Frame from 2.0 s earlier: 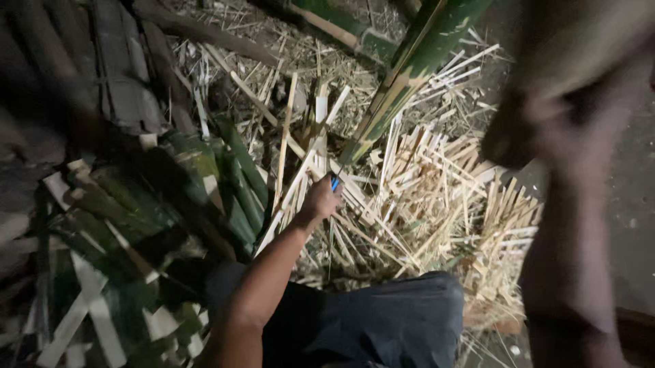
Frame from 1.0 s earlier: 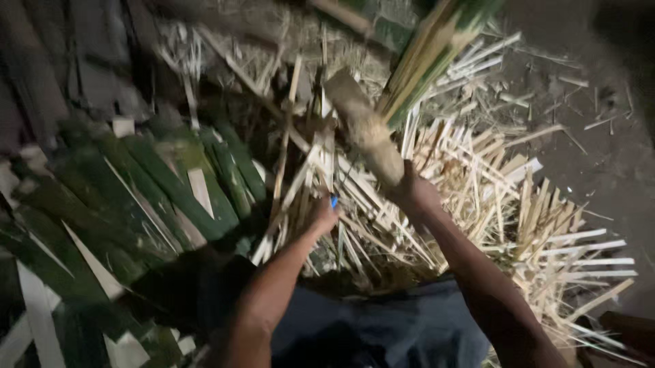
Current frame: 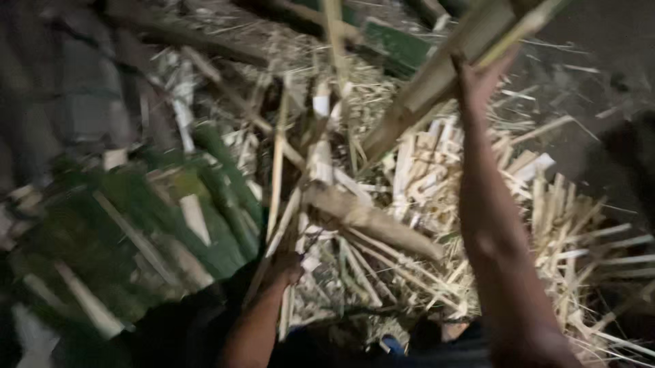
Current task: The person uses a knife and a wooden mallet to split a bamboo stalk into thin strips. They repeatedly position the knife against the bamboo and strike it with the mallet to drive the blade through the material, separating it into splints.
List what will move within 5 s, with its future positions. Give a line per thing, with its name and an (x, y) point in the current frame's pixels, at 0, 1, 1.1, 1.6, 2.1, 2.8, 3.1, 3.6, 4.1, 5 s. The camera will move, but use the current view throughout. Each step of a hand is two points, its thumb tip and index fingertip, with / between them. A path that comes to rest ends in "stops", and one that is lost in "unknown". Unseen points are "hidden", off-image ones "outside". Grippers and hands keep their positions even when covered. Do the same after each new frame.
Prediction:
knife with blue handle: (331, 230) (328, 262) (328, 262) (328, 262) (328, 262) (331, 264) (304, 227) (390, 75) (419, 73) outside
wooden log mallet: (370, 222) (370, 222) (370, 222) (370, 222) (370, 222) (370, 222) (370, 222) (370, 222) (376, 210) outside
green half-split bamboo stalk: (450, 72) (518, 216) (536, 219) (646, 178) (618, 136) (566, 144) (588, 124) (614, 98) outside hidden
thin bamboo strip: (337, 56) (312, 96) (312, 88) (317, 76) (310, 71) (301, 70) stops
left hand: (305, 268)/(301, 260) (359, 176)/(353, 170) (360, 179)/(354, 175) (345, 191)/(339, 188) (311, 177)/(304, 176) (340, 279)/(334, 280) (289, 269)/(280, 273) (406, 149)/(396, 107) (466, 151)/(437, 116) (464, 125)/(440, 113)
right hand: (475, 70)/(507, 55) (526, 267)/(542, 269) (527, 270)/(547, 270) (495, 199)/(543, 188) (571, 185)/(608, 173) (572, 162)/outside (502, 128)/(592, 147) (591, 99)/(632, 86) (392, 225)/(406, 208) outside

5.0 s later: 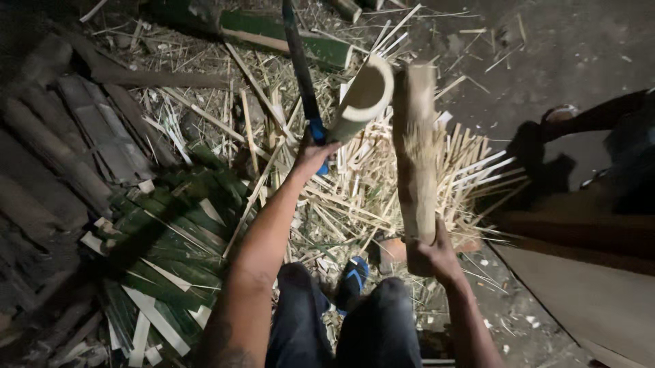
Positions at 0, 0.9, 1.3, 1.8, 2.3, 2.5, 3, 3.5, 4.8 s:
knife with blue handle: (308, 97) (334, 170) (329, 171) (324, 166) (313, 196) (303, 184) (298, 177) (291, 177) (299, 183)
wooden log mallet: (418, 164) (400, 68) (398, 77) (514, 27) (333, 109) (447, 24) (311, 102) (306, 140) (294, 155)
green half-split bamboo stalk: (355, 107) (183, 57) stops
left hand: (337, 145)/(328, 138) (330, 235)/(332, 222) (328, 236)/(326, 216) (318, 232)/(321, 216) (315, 229)/(309, 221) (306, 212)/(297, 209) (299, 195)/(293, 186) (298, 197)/(294, 194) (301, 201)/(297, 198)
right hand: (415, 239)/(425, 217) (406, 164)/(432, 120) (407, 167)/(429, 122) (466, 140)/(528, 79) (384, 190)/(402, 142) (435, 122)/(450, 105) (357, 157)/(373, 119) (330, 175)/(333, 148) (329, 195)/(335, 166)

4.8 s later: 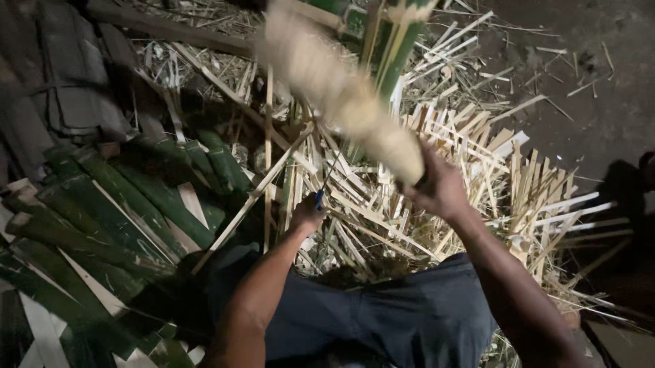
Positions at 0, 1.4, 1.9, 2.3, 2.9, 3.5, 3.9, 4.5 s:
knife with blue handle: (326, 181) (347, 191) (347, 191) (347, 191) (347, 191) (343, 194) (336, 187) (408, 44)
wooden log mallet: (350, 107) (366, 272) stops
green half-split bamboo stalk: (394, 51) (444, 51) (524, 114) (498, 100) (476, 119) (462, 81) (447, 72) (439, 38)
long pale bamboo strip: hidden (407, 48) (192, 100) (302, 50) (271, 169) stops
left hand: (324, 208)/(319, 204) (368, 119)/(366, 96) (309, 114)/(294, 93) (301, 72)/(281, 45) (335, 169)/(325, 154) (328, 239)/(318, 221) (327, 213)/(322, 209) (421, 86)/(405, 77)
right hand: (397, 185)/(417, 137) (400, 76)/(484, 45) (475, 134)/(521, 112) (442, 137)/(499, 110) (443, 147)/(490, 124) (394, 122)/(486, 96) (403, 93)/(495, 64) (378, 240)/(375, 228)

